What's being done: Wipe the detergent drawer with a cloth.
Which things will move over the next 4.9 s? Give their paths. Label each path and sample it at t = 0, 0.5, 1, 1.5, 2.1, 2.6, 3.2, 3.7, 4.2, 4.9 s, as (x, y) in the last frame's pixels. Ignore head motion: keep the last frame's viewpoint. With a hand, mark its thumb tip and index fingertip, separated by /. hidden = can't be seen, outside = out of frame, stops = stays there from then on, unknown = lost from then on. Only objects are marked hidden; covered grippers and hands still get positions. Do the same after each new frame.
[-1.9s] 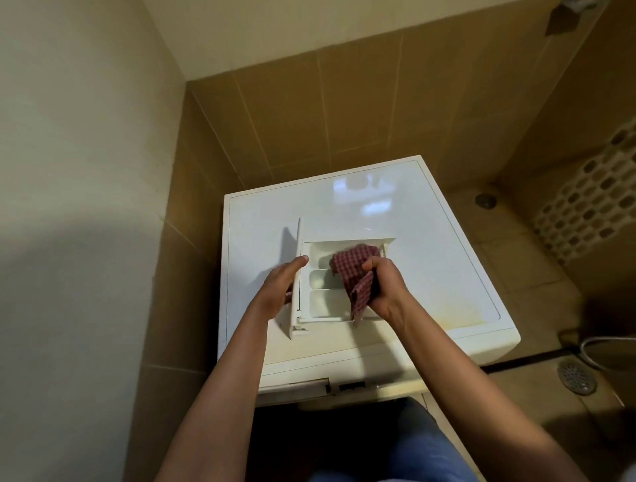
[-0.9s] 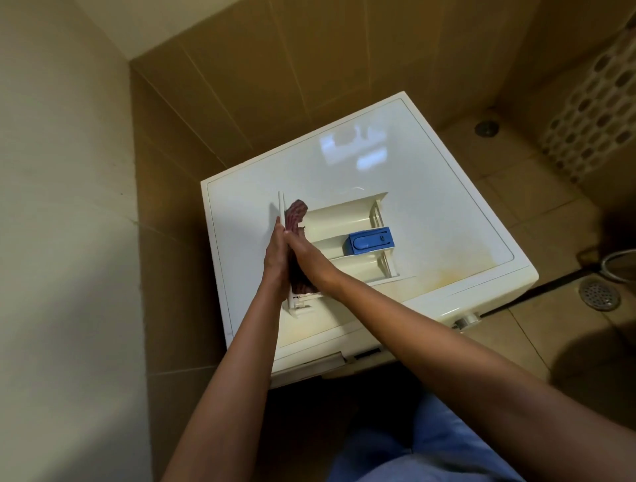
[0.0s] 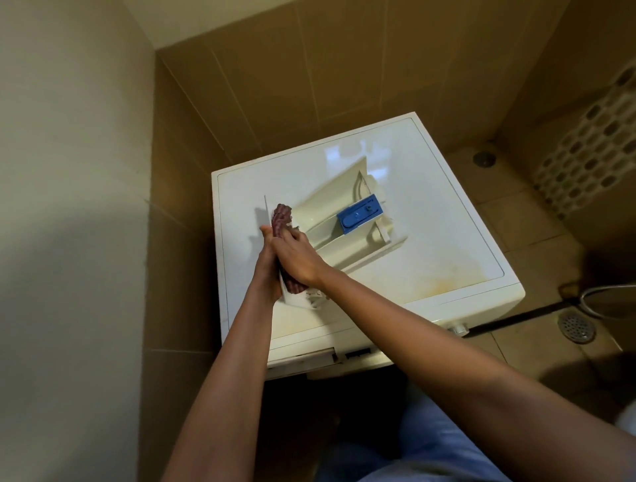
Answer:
white detergent drawer with blue insert: (329, 229) (320, 225) (332, 228) (340, 231) (343, 237) (344, 245) stops
red checkered cloth: (284, 238) (279, 261) (298, 266) (303, 252) (316, 286) (390, 187) (332, 250) (364, 203) (345, 219) (315, 229)
left hand: (270, 226)/(294, 237) (264, 226)/(286, 251) (274, 221)/(293, 227) (283, 220)/(295, 224) (287, 214)/(293, 215) (290, 218)/(286, 215) stops
right hand: (270, 234)/(267, 241) (283, 280)/(294, 291) (312, 288)/(311, 284) (306, 276)/(302, 273) (338, 300)/(332, 302) (390, 200)/(384, 203) (332, 239)/(322, 228) (354, 209)/(367, 209) (320, 232)/(325, 239) (330, 244)/(317, 241)

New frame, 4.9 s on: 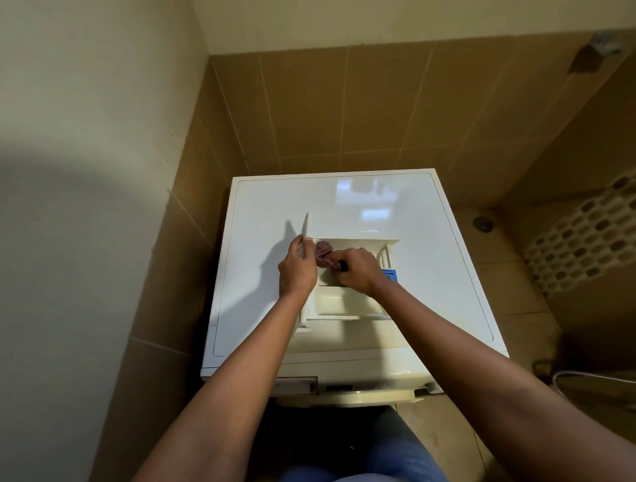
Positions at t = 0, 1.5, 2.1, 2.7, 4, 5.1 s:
red checkered cloth: (326, 255) (324, 278) (337, 272) (335, 303) (333, 304) (338, 272)
right hand: (337, 273)/(325, 267) (333, 286)/(334, 286) (354, 290)/(349, 285) (330, 314)/(329, 312) (357, 319)/(327, 308) (339, 308)/(336, 278)

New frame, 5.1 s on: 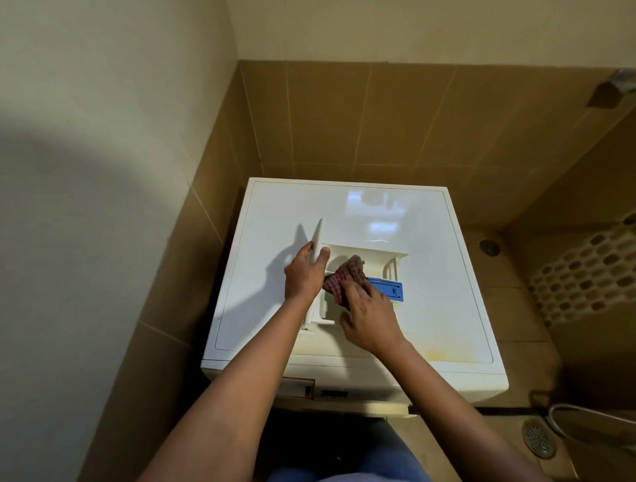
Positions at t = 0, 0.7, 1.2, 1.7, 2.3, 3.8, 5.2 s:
red checkered cloth: (345, 278) (331, 282) (358, 267) (348, 266) (338, 263) (400, 278) (392, 307)
right hand: (343, 313)/(342, 284) (345, 294)/(335, 288) (365, 282)/(360, 270) (357, 271)/(340, 270) (345, 275)/(328, 265) (418, 288)/(398, 281) (396, 309)/(397, 306)

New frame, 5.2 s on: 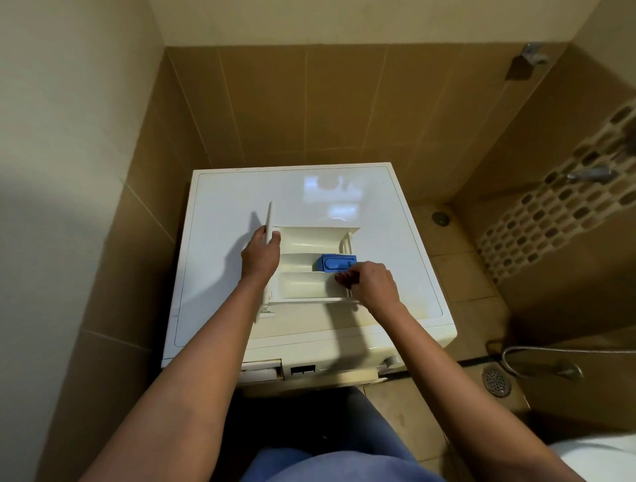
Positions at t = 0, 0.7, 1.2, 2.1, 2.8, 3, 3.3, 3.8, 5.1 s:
red checkered cloth: (347, 278) (342, 259) (333, 261) (327, 218) (296, 239) (323, 220) (290, 224) (321, 225) (286, 234)
right hand: (350, 280)/(351, 277) (352, 262)/(348, 257) (336, 266)/(324, 264) (332, 223)/(327, 220) (304, 255)/(295, 244) (326, 220)/(328, 215) (286, 236)/(286, 225) (330, 235)/(324, 224) (290, 240)/(283, 239)

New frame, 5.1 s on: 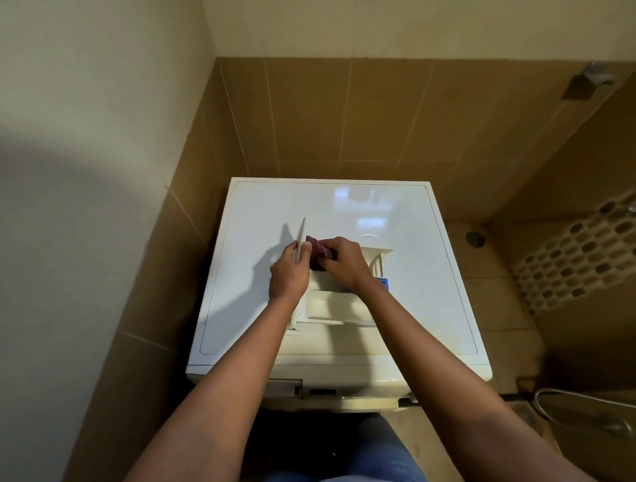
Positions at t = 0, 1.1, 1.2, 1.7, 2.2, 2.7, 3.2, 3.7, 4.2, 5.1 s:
red checkered cloth: (319, 252) (369, 287) (356, 288) (377, 292) (378, 309) (319, 307) (366, 319) (365, 317) (375, 325) (389, 315)
left hand: (306, 240)/(300, 241) (306, 241)/(298, 240) (306, 242)/(298, 240) (306, 240)/(302, 243) (312, 260)/(298, 266) (307, 256)/(298, 267) (311, 255)/(299, 267) stops
right hand: (323, 259)/(315, 257) (372, 300)/(373, 289) (351, 301)/(346, 294) (384, 303)/(376, 291) (361, 313)/(353, 313) (324, 315)/(319, 316) (372, 333)/(359, 325) (368, 351)/(358, 337) (388, 330)/(370, 321) (402, 327)/(384, 309)

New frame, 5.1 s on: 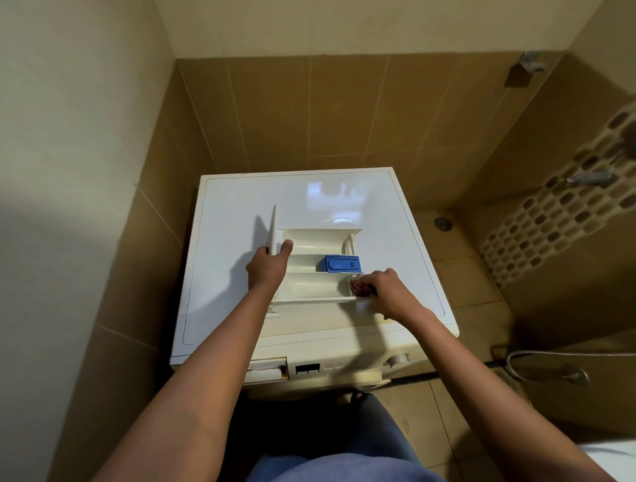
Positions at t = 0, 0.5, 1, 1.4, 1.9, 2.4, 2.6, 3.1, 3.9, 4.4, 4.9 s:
red checkered cloth: (362, 287) (361, 283) (364, 293) (368, 261) (317, 266) (325, 269) (352, 237) (313, 249) (334, 219) (329, 235) (344, 230)
right hand: (374, 296)/(357, 282) (369, 289)/(355, 272) (373, 292)/(356, 297) (384, 261)/(361, 249) (299, 276)/(292, 271) (325, 273)/(322, 276) (356, 229)/(350, 227) (310, 270)/(318, 253) (338, 228)/(338, 220) (314, 250)/(306, 240) (328, 242)/(317, 241)

